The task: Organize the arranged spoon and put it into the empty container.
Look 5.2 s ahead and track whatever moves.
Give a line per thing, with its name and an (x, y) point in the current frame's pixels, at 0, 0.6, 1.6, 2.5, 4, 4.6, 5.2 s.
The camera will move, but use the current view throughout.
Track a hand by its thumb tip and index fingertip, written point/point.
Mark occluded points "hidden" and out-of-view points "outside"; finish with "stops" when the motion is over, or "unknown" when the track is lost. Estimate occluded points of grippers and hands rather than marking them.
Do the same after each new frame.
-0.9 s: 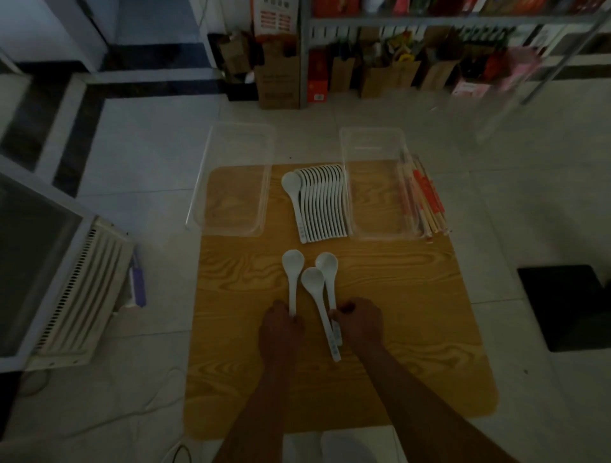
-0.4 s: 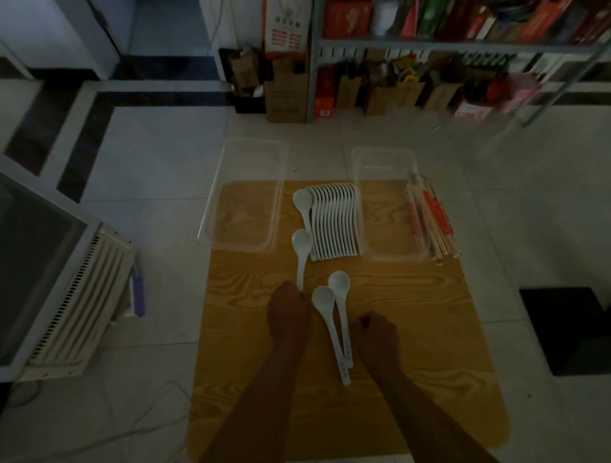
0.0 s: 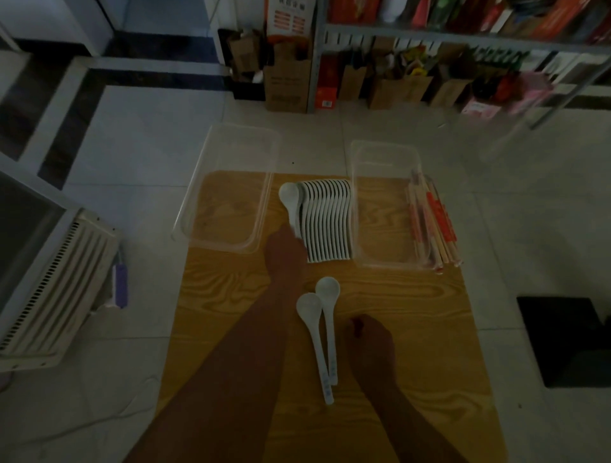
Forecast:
white plastic soup spoon: (329, 323) (329, 323) (329, 323) (329, 323) (279, 215) (280, 213) (294, 214)
left hand: (292, 236)/(291, 234) (296, 234)/(290, 235) (302, 236)/(290, 222) (298, 234)/(298, 223) (289, 252)/(289, 245) (286, 239)/(281, 236) (294, 242)/(295, 236)
right hand: (352, 320)/(347, 328) (351, 323)/(348, 323) (350, 325)/(347, 324) (339, 326)/(338, 335) (286, 229)/(293, 231) (303, 223)/(305, 232) (321, 264)/(319, 269)

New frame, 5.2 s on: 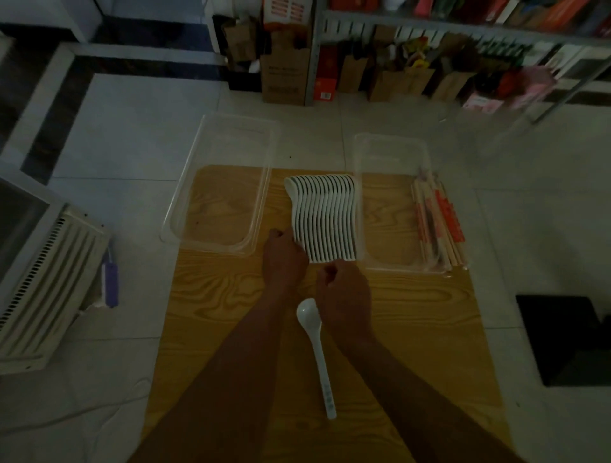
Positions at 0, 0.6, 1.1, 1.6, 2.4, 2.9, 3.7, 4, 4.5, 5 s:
white plastic soup spoon: (318, 350) (311, 343) (286, 275) (288, 213) stops
large clear plastic container: (223, 185) (223, 185) (223, 185) (223, 185) (223, 185) (223, 185) (223, 185) (222, 184) (238, 197) (239, 196)
left hand: (294, 242)/(295, 236) (295, 238)/(296, 233) (291, 230)/(296, 241) (289, 237)/(279, 218) (282, 237)/(285, 241) (290, 233)/(291, 219) (294, 221)/(294, 230) (252, 219)/(238, 205) (287, 230)/(275, 220) (290, 233)/(282, 233)
right hand: (324, 267)/(322, 273) (315, 375)/(317, 380) (293, 299)/(294, 304) (295, 265)/(294, 272) (295, 240)/(297, 245) (306, 245)/(311, 235) (290, 275)/(286, 246) (288, 278)/(290, 251) (291, 275)/(285, 243) (300, 275)/(298, 244)

